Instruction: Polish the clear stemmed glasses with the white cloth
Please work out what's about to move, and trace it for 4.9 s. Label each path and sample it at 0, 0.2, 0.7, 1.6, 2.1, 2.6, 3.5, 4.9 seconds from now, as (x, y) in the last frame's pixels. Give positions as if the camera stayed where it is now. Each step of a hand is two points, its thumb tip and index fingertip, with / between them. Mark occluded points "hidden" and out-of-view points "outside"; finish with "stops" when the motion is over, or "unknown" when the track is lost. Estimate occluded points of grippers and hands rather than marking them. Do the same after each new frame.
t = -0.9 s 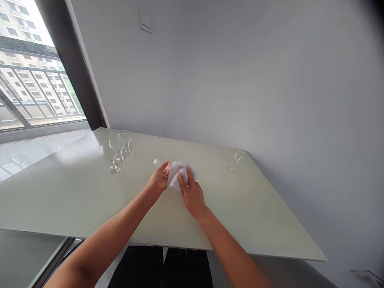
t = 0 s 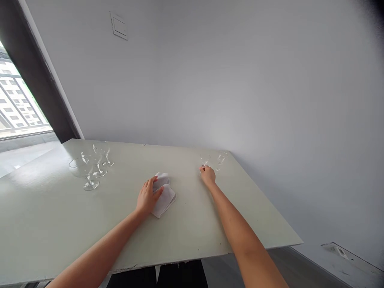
white cloth: (163, 196) (162, 196) (159, 195) (168, 193) (171, 185) (168, 195) (168, 197) (170, 186)
clear stemmed glass: (85, 172) (85, 172) (85, 172) (91, 169) (157, 174) (163, 185) (165, 185) (173, 176)
left hand: (162, 187)/(159, 177) (160, 186)/(158, 178) (142, 178)/(140, 173) (104, 174)/(98, 172) (165, 182)/(159, 169) (162, 193)/(163, 178) (159, 190)/(157, 188) (167, 184)/(167, 174)
right hand: (201, 168)/(200, 168) (205, 166)/(204, 168) (204, 168)/(206, 168) (171, 181)/(169, 186) (173, 183)/(172, 175) (166, 189)/(166, 191) (172, 189)/(168, 194) (173, 178)/(168, 179)

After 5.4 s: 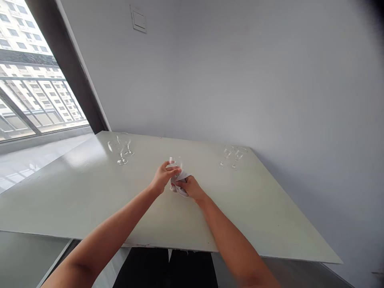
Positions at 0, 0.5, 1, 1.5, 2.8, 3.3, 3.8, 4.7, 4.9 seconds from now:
white cloth: (180, 183) (178, 177) (168, 196) (167, 198) (171, 198) (176, 195) (171, 187) (174, 191) (176, 181)
clear stemmed glass: (176, 168) (167, 170) (161, 158) (210, 158) (212, 155) stops
clear stemmed glass: (118, 151) (118, 151) (118, 151) (118, 151) (116, 150) (153, 156) (167, 169) (167, 183) (172, 177)
right hand: (176, 181)/(175, 180) (175, 183)/(173, 176) (181, 175)/(182, 174) (206, 163)/(205, 164) (164, 188)/(168, 191) (177, 177)/(179, 181) (174, 179)/(172, 171) (176, 186)/(171, 181) (179, 177)/(175, 175)

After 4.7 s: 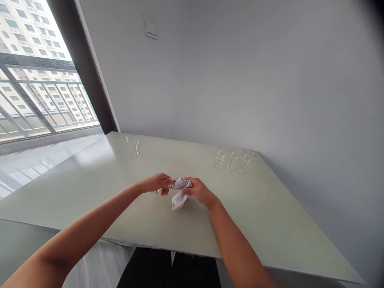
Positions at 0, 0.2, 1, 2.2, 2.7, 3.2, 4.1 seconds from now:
white cloth: (181, 193) (183, 183) (177, 189) (186, 177) (181, 185) (182, 170) (159, 192)
clear stemmed glass: (174, 185) (179, 179) (168, 187) (190, 166) (177, 170) (172, 174) (197, 174)
left hand: (176, 182)/(173, 188) (177, 183)/(176, 175) (166, 185)/(161, 193) (183, 174)/(185, 166) (182, 166)/(178, 162) unknown
right hand: (183, 188)/(178, 183) (186, 179)/(182, 177) (181, 194)/(175, 188) (192, 172)/(183, 170) (187, 174)/(184, 179) (181, 181)/(185, 166) (188, 177)/(185, 174)

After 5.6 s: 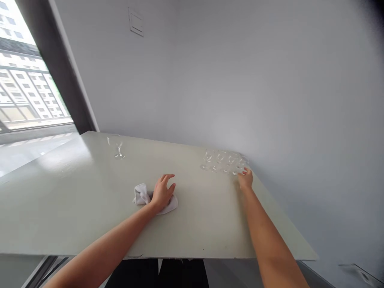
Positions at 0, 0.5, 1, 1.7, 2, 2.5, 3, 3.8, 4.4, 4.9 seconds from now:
white cloth: (153, 198) (158, 202) (151, 200) (189, 186) (171, 186) (179, 187) (182, 189) (177, 190) (180, 183) (175, 177)
clear stemmed glass: (116, 147) (114, 149) (125, 152) (160, 168) (167, 172) (173, 179) (175, 181) stops
left hand: (174, 184)/(176, 177) (124, 151)/(106, 147) (134, 151)/(126, 147) (162, 172)/(158, 162) (167, 178)/(167, 166) (174, 183)/(177, 176) (175, 186)/(174, 180) (172, 185)/(173, 180) (164, 187)/(168, 187) (164, 187)/(163, 188)
right hand: (238, 173)/(243, 168) (241, 181)/(241, 179) (151, 202)/(153, 202) (195, 172)/(193, 174) (171, 187)/(171, 175) (183, 179)/(178, 184) (185, 180)/(182, 186) (181, 184)/(176, 190) (183, 189)/(176, 187) (172, 192)/(166, 184)

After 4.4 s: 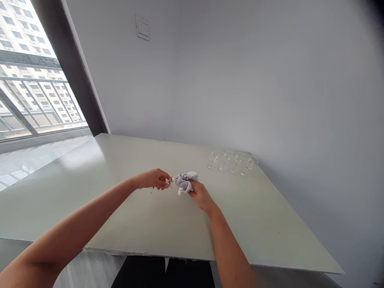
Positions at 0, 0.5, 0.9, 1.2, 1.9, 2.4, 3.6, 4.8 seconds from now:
white cloth: (185, 182) (180, 176) (188, 183) (185, 183) (192, 178) (183, 177) (185, 202) (175, 201)
clear stemmed glass: (175, 182) (176, 180) (185, 179) (192, 174) (163, 172) (164, 175) (172, 176) (184, 172)
left hand: (168, 186)/(172, 186) (169, 186)/(168, 187) (179, 184)/(183, 172) (182, 182)/(184, 171) (167, 167)/(166, 169) (168, 172)/(163, 171) (171, 174)/(171, 165) (184, 187)/(173, 168)
right hand: (186, 189)/(179, 186) (175, 191)/(170, 183) (201, 172)/(190, 173) (190, 179)/(182, 180) (189, 180)/(185, 181) (181, 181)/(185, 170) (183, 182)/(182, 186) (183, 179)/(181, 176)

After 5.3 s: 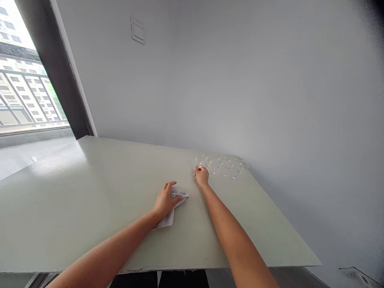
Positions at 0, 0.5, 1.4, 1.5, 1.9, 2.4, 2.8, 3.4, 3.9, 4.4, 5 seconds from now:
white cloth: (172, 205) (172, 206) (173, 192) (174, 191) (173, 192) (173, 192) (174, 188) (160, 164) (86, 164) (19, 194) (135, 207)
left hand: (179, 196)/(177, 184) (179, 193)/(177, 195) (155, 182)/(164, 181) (160, 188)/(169, 186) (176, 181)/(177, 173) (177, 180)/(178, 176) (170, 177)/(173, 172) (168, 169)/(166, 162) (102, 166)/(95, 162) (46, 193)/(36, 188) (145, 220)/(147, 202)
right hand: (195, 168)/(195, 168) (193, 179)/(193, 179) (174, 209)/(172, 202) (176, 207)/(174, 204) (174, 209)/(170, 202) (174, 210)/(170, 203) (181, 199)/(176, 195) (188, 194)/(183, 195) (187, 196)/(183, 197) (187, 195)/(183, 196) (168, 203)/(162, 202)

